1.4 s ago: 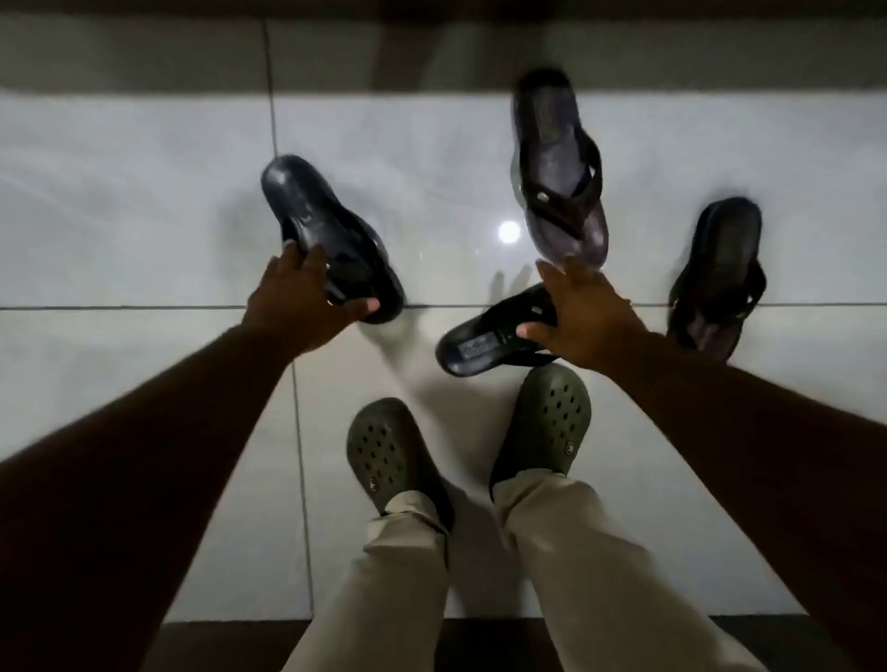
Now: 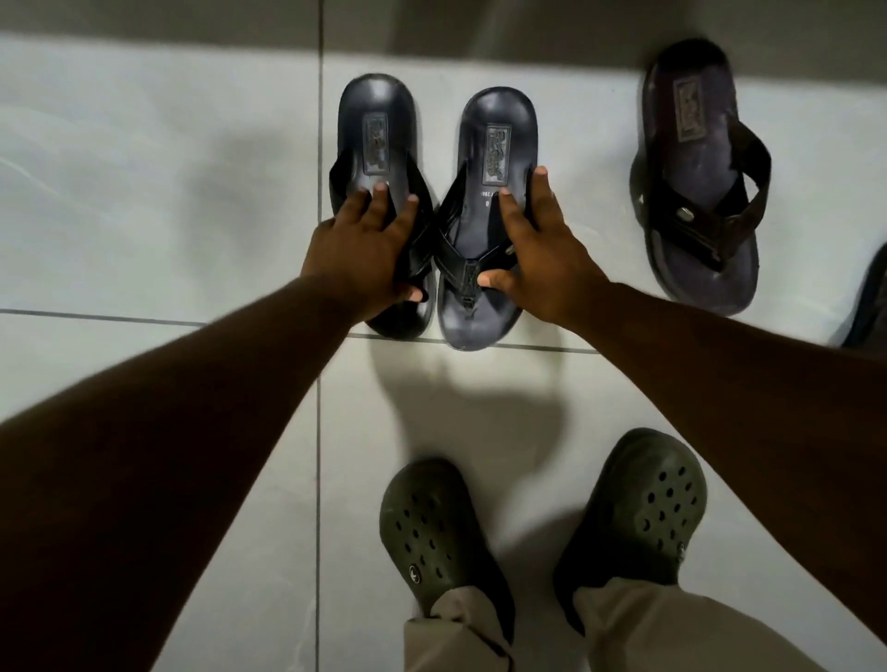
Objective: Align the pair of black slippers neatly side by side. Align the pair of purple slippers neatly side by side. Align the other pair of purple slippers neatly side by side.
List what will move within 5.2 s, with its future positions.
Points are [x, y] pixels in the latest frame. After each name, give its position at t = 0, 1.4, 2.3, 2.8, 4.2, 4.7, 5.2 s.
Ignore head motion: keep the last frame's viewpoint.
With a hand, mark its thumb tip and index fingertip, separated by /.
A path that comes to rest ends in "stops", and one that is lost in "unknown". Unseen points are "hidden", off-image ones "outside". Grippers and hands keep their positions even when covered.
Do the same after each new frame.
black flip-flop slipper: [381, 205] [167, 219] [434, 186] [434, 186] [71, 211] [49, 204] hidden
black flip-flop slipper: [486, 218] [277, 209] [508, 186] [508, 186] [158, 209] [171, 204] hidden
purple flip-flop slipper: [700, 180] [700, 180] [724, 180] [669, 221] hidden [648, 205] [747, 217]
purple flip-flop slipper: [872, 308] [872, 308] outside [771, 220] hidden [744, 224] [864, 206]
left hand: [420, 294]/[411, 188] [282, 282]/[222, 185] [750, 245]/[728, 159] [674, 290]/[672, 217] [118, 289]/[111, 205] [433, 308]/[419, 190] [729, 290]/[690, 200]
right hand: [482, 276]/[508, 184] [528, 270]/[588, 189] [857, 356]/outside [742, 253]/[737, 223] [161, 291]/[156, 204] [564, 256]/[624, 202] [765, 264]/[784, 221]

